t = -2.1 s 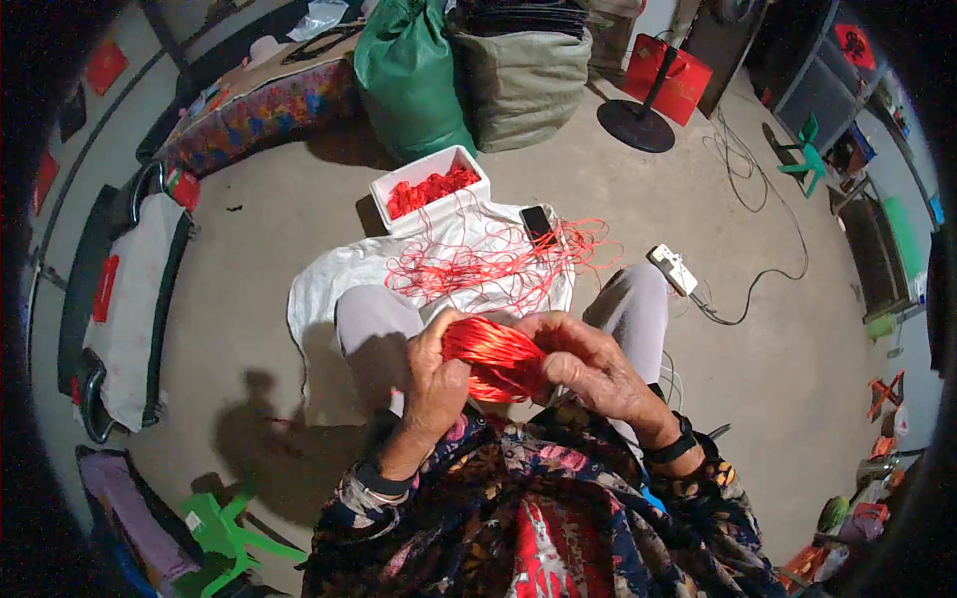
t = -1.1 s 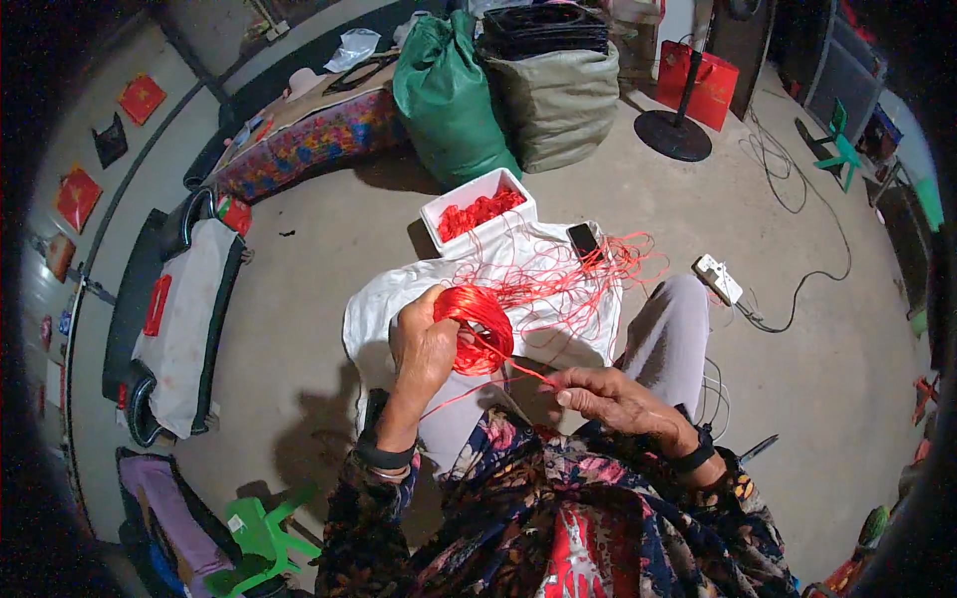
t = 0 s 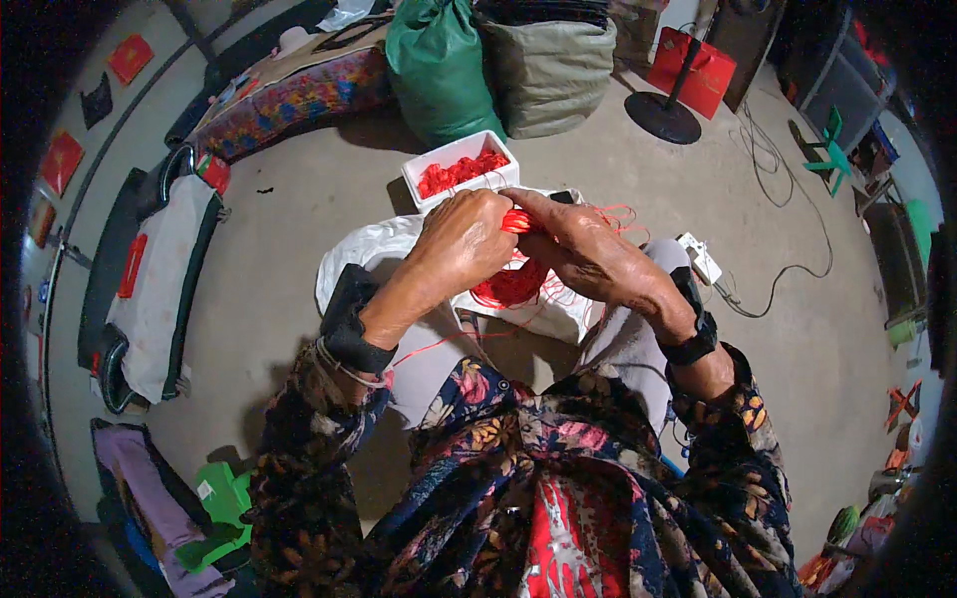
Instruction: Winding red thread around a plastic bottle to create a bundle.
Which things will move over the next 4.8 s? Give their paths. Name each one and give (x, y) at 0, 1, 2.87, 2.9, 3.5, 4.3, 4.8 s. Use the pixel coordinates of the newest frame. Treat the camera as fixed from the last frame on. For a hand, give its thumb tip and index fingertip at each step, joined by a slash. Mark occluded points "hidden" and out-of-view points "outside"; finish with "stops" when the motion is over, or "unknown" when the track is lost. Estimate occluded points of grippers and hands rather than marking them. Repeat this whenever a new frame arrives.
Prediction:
coil of red thread: (511, 262) (513, 198) (523, 251) (522, 252) (526, 240) (527, 248) (529, 273)
left hand: (503, 234)/(493, 229) (496, 185)/(509, 183) (543, 271)/(534, 259) (541, 272)/(533, 259) (532, 231)/(535, 229) (529, 218)/(538, 237) (554, 262)/(541, 277)
right hand: (527, 244)/(516, 209) (556, 189)/(540, 183) (534, 269)/(512, 201) (534, 268)/(511, 201) (553, 212)/(541, 198) (582, 233)/(581, 191) (555, 279)/(545, 238)

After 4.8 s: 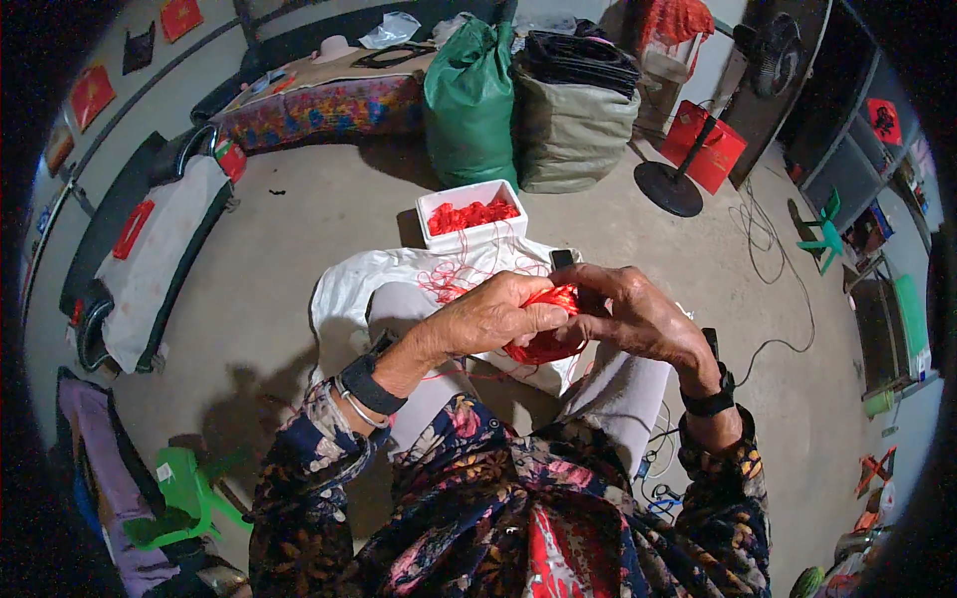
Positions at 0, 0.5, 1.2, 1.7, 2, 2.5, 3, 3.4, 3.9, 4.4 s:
coil of red thread: (546, 321) (552, 328) (544, 323) (537, 346) (505, 379) (520, 414) (525, 414) (536, 404) (545, 393) (546, 390)
left hand: (571, 315)/(554, 326) (572, 316)/(563, 329) (535, 342)/(552, 304) (464, 273)/(489, 267) (554, 305)/(575, 318) (557, 423)/(583, 363) (558, 433)/(549, 431) (559, 436)/(540, 436) (561, 430)/(534, 423) (539, 394)/(541, 373)
right hand: (569, 329)/(563, 292) (576, 322)/(585, 310) (572, 313)/(572, 301) (561, 345)/(568, 330) (550, 376)/(533, 354) (550, 398)/(529, 368) (551, 404)/(549, 387) (552, 402)/(549, 387) (563, 400)/(555, 379) (603, 377)/(593, 337)

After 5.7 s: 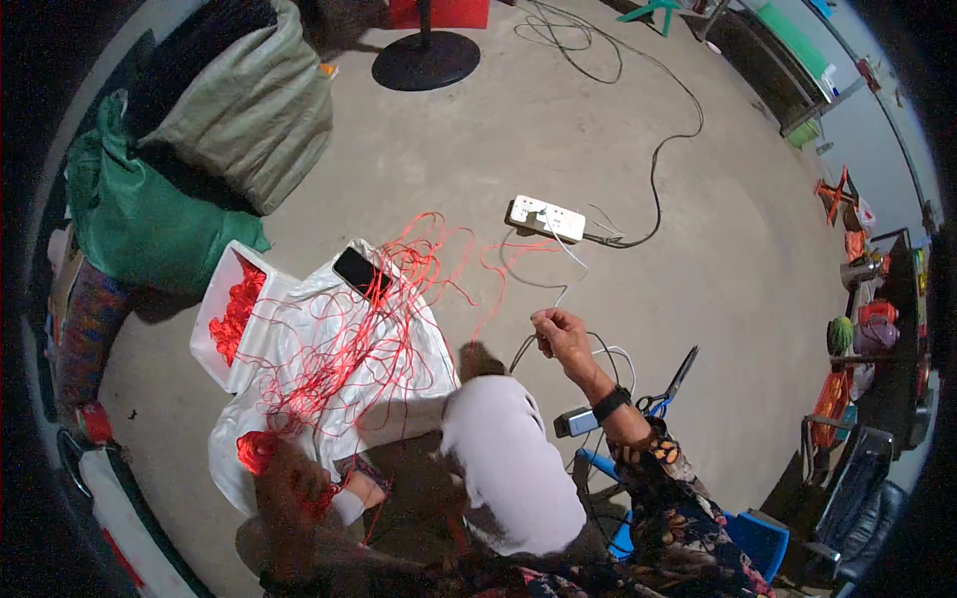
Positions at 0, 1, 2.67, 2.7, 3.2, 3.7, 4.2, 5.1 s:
coil of red thread: (259, 453) (275, 448) (305, 495) (301, 510) (288, 570) (254, 572) outside outside
short strand of red thread: (520, 248) (519, 249) (310, 467) (304, 495) (321, 578) (305, 548) (347, 586) outside
left hand: (286, 441)/(293, 475) (306, 442)/(311, 464) (329, 487)/(335, 492) (324, 498)/(331, 504) (299, 561)/(315, 564) (259, 558)/(271, 569) outside/(337, 597) outside
right hand: (538, 319)/(535, 324) (525, 265)/(526, 262) (324, 465)/(341, 460) (315, 495)/(336, 486) (333, 595)/(319, 573) (368, 550)/(380, 530) (370, 592)/(373, 574) outside

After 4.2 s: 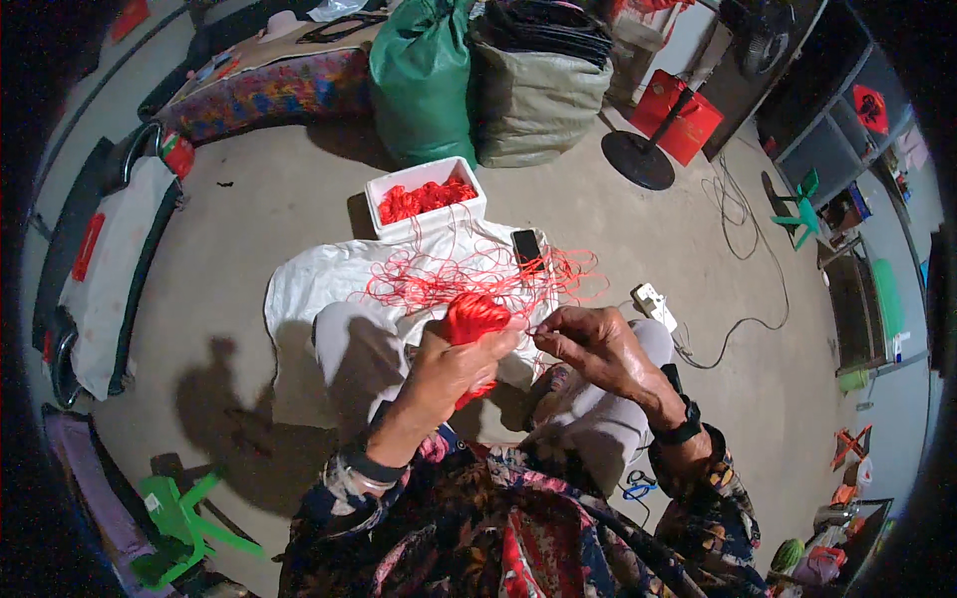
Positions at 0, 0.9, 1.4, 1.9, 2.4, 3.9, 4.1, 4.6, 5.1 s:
coil of red thread: (476, 326) (484, 338) (494, 379) (482, 352) (537, 443) (518, 380) (538, 410) (532, 434) (453, 366)
short strand of red thread: (528, 332) (527, 334) (514, 359) (501, 370) (519, 398) hidden (524, 385) (524, 407) (489, 398)
left hand: (512, 337)/(513, 334) (510, 337)/(487, 361) (516, 407)/(502, 403) (506, 381)/(497, 375) (546, 476)/(530, 466) (499, 406)/(485, 399) (522, 420)/(506, 406) (508, 438)/(501, 420) (482, 380)/(466, 387)
right hand: (546, 342)/(543, 342) (550, 343)/(551, 332) (539, 364)/(536, 348) (511, 394)/(502, 390) (525, 367)/(511, 369) (562, 406)/(548, 397) (537, 370)/(531, 375) (540, 391)/(531, 388) (500, 409)/(483, 416)

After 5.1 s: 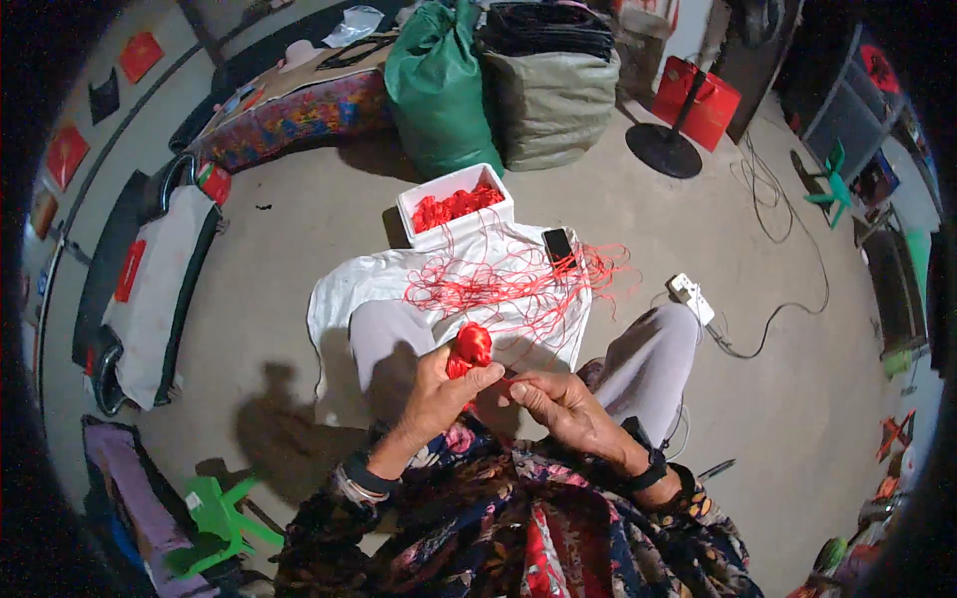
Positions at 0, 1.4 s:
coil of red thread: (470, 353) (489, 501)
short strand of red thread: (504, 383) (512, 477)
left hand: (497, 366)/(483, 374) (504, 482)/(495, 470)
right hand: (513, 392)/(500, 402) (532, 469)/(530, 477)

